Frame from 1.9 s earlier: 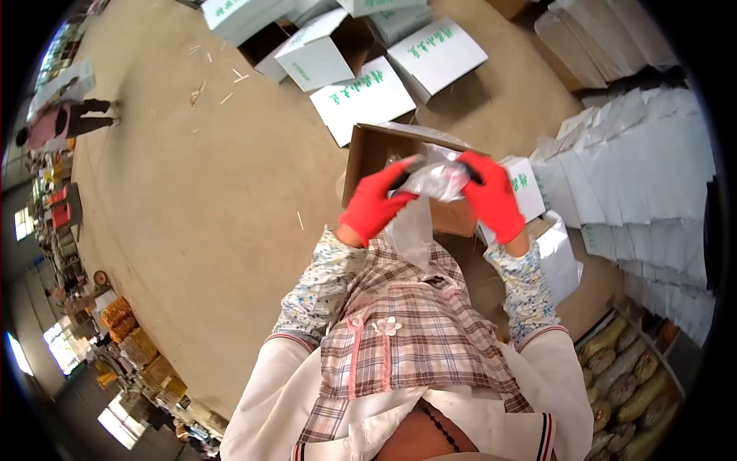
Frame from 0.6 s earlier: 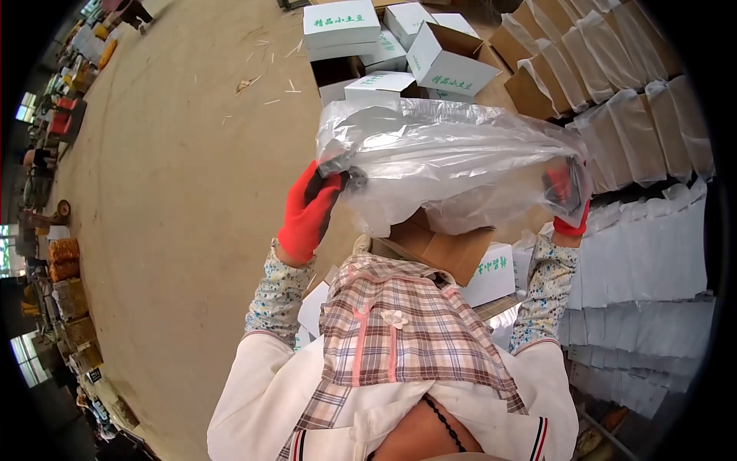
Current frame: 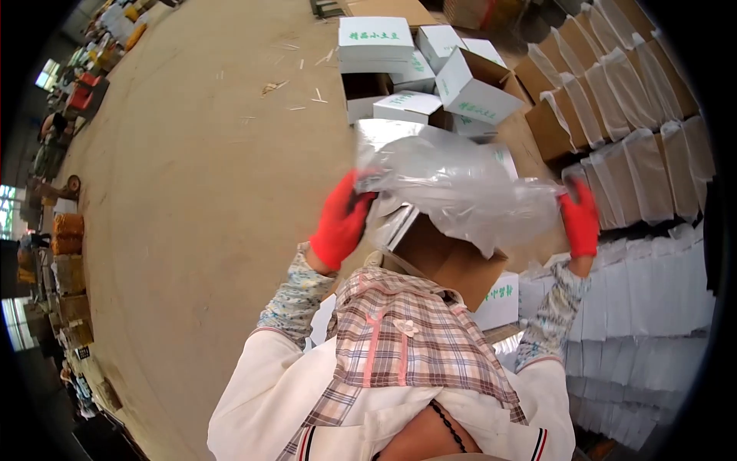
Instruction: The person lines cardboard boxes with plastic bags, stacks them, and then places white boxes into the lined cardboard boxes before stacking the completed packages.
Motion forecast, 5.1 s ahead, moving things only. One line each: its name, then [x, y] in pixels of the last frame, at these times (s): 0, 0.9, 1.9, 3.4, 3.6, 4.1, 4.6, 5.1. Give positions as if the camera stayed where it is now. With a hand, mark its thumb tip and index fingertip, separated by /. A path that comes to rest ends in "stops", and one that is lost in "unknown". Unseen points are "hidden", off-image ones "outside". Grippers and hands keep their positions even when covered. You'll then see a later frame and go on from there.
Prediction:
clear plastic bag: [461, 187] [423, 181] [418, 190] [420, 256] [416, 256] [414, 288] [419, 287] [409, 268]
left hand: [373, 200]/[378, 173] [324, 220]/[323, 203] [302, 210]/[342, 203] [350, 203]/[358, 197] [361, 200]/[361, 204] [435, 304]/[438, 297] [384, 200]/[389, 204] [377, 241]/[378, 240]
right hand: [563, 193]/[577, 169] [488, 170]/[486, 143] [500, 175]/[494, 174] [512, 265]/[513, 251] [505, 291]/[501, 281] [456, 257]/[454, 250] [516, 290]/[512, 287] [477, 313]/[474, 308]

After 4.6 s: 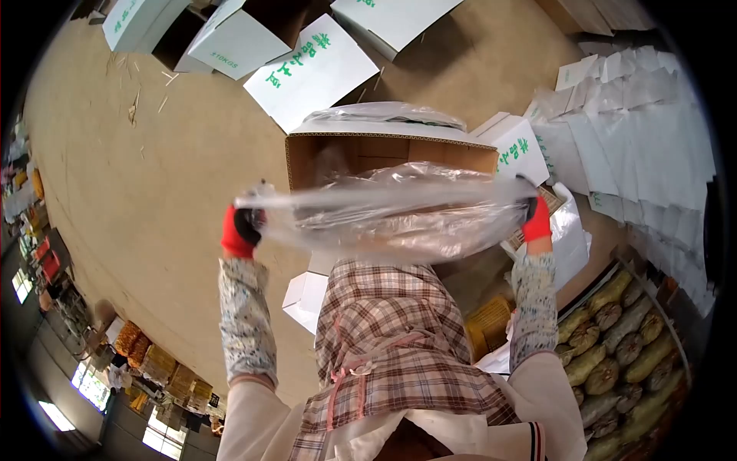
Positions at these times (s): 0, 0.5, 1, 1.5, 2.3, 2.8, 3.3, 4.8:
clear plastic bag: [391, 213] [375, 184] [336, 168] [336, 168] [336, 168] [336, 168] [336, 168] hidden
white cardboard box with green lettering: [515, 150] [515, 150] [504, 167] [504, 141] [418, 217] [398, 158] [421, 177] [404, 206]
clear plastic bag: hidden hidden hidden hidden hidden hidden [584, 273] [558, 340]
left hand: [242, 193]/[255, 187] [289, 222]/[293, 213] [270, 223]/[285, 218] [296, 112]/[294, 101] [373, 249]/[371, 233] [380, 240]/[378, 235] [331, 248]/[326, 216] [539, 391]/[557, 332]
right hand: [530, 184]/[522, 179] [480, 236]/[474, 227] [501, 219]/[495, 219] [509, 163]/[501, 161] [497, 398]/[495, 377] [461, 261]/[465, 245] [567, 253]/[565, 251] [597, 346]/[597, 338]

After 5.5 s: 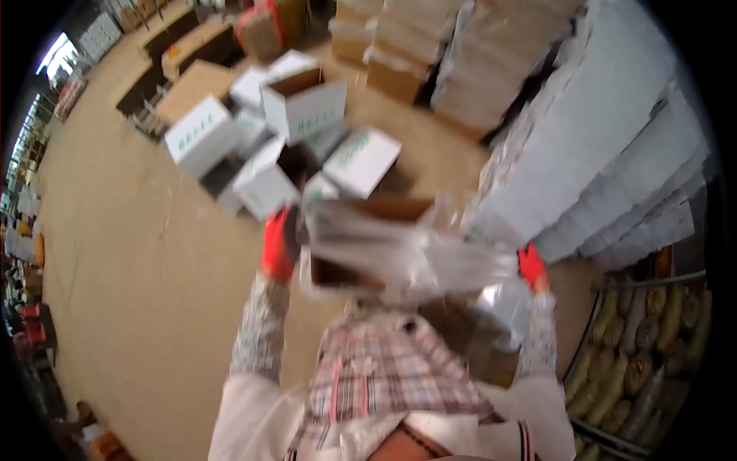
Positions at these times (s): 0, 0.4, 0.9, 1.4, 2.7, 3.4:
clear plastic bag: [403, 254] [374, 271] [381, 241] [402, 270] [352, 246] [331, 257]
left hand: [305, 213]/[310, 209] [335, 231]/[331, 217] [240, 223]/[243, 208] [367, 324]/[373, 312] [325, 284]/[325, 276] [302, 295]/[303, 289]
right hand: [523, 243]/[528, 238] [409, 233]/[394, 227] [513, 201]/[509, 178] [381, 253]/[377, 244] [468, 232]/[460, 231] [462, 237]/[464, 236]

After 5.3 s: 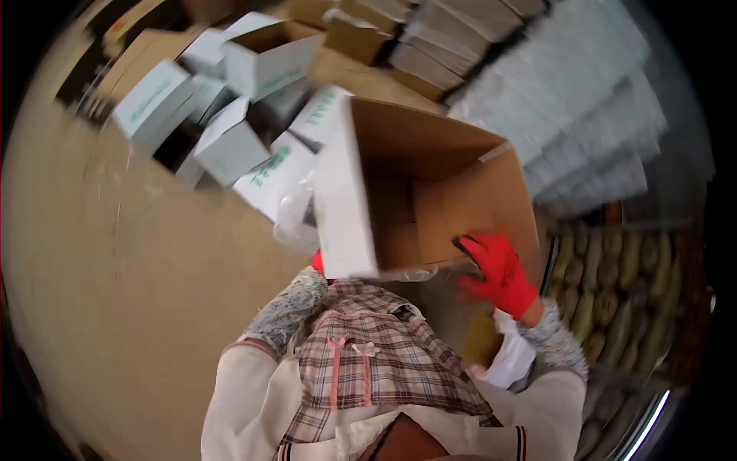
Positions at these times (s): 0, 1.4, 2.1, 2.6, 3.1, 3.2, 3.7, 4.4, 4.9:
white cardboard box with green lettering: [415, 190] [384, 172] [350, 194] [376, 184] stops
clear plastic bag: hidden hidden [488, 236] [539, 224] [485, 234] [475, 239] [446, 231] [445, 166] [441, 185]
left hand: [346, 245]/[353, 239] [370, 191]/[372, 164] [334, 205]/[323, 183] [509, 221]/[502, 212] [466, 217]/[456, 193] [476, 252]/[469, 198] [376, 184]/[378, 166] [238, 136]/[250, 99] [405, 287]/[431, 266]
right hand: [468, 274]/[467, 237] [455, 223]/[456, 207] [491, 246]/[490, 247] [500, 253]/[499, 242] [508, 223]/[501, 228] [479, 239]/[477, 223] [542, 216]/[552, 205] [575, 175]/[575, 150] [418, 184]/[403, 169]

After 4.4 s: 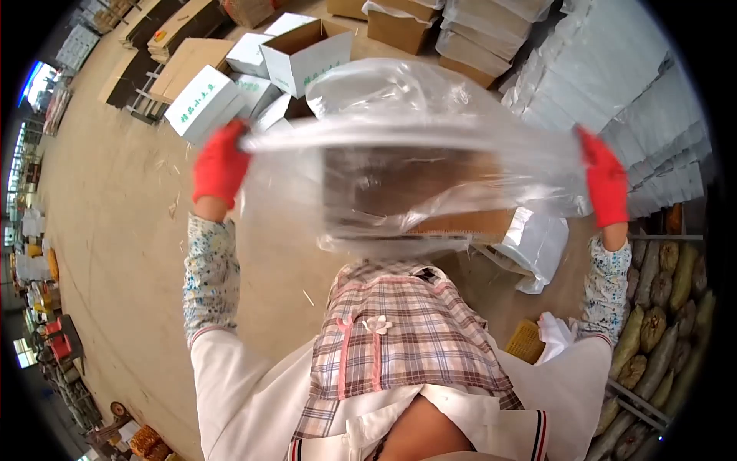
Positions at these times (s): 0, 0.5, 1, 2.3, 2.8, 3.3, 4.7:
clear plastic bag: [409, 156] [436, 176] [408, 171] [410, 159] [401, 178] stops
white cardboard box with green lettering: hidden hidden hidden hidden hidden [397, 382] [404, 161]
left hand: [232, 145]/[237, 115] [383, 276]/[413, 259] [243, 196]/[243, 183] [301, 237]/[308, 230] [322, 124]/[314, 114] [372, 246]/[387, 213] [362, 265]/[367, 257]
right hand: [595, 161]/[592, 130] [420, 175]/[407, 160] [527, 160]/[518, 151] [517, 213]/[507, 206] [502, 164]/[491, 157] [390, 380]/[390, 377] [401, 326]/[412, 270]

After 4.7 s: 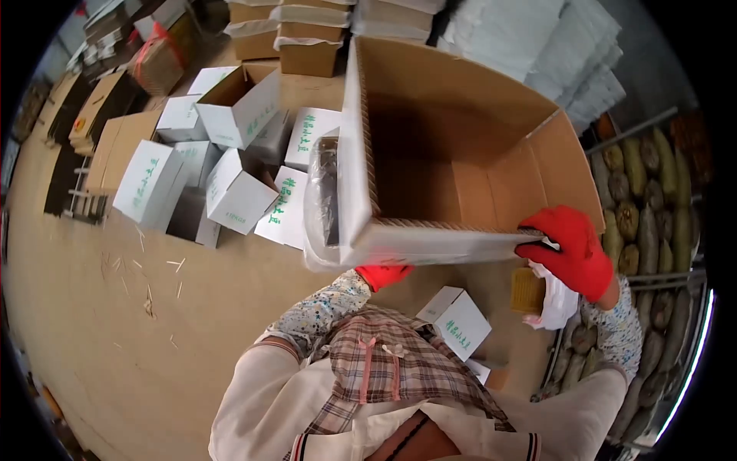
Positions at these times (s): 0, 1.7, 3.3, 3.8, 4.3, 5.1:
white cardboard box with green lettering: [455, 161] [428, 172] stops
clear plastic bag: hidden [509, 189] [500, 295] [497, 296] [470, 289] [491, 289]
left hand: [408, 270]/[406, 261] [417, 314]/[413, 316] [502, 299]/[490, 274] [502, 310]/[499, 294] [387, 342]/[394, 330] [304, 391]/[296, 378]
right hand: [528, 261]/[524, 221] [533, 198]/[532, 200] [535, 257]/[524, 261] [520, 287]/[518, 279] [534, 237]/[531, 242] [592, 170]/[586, 155]

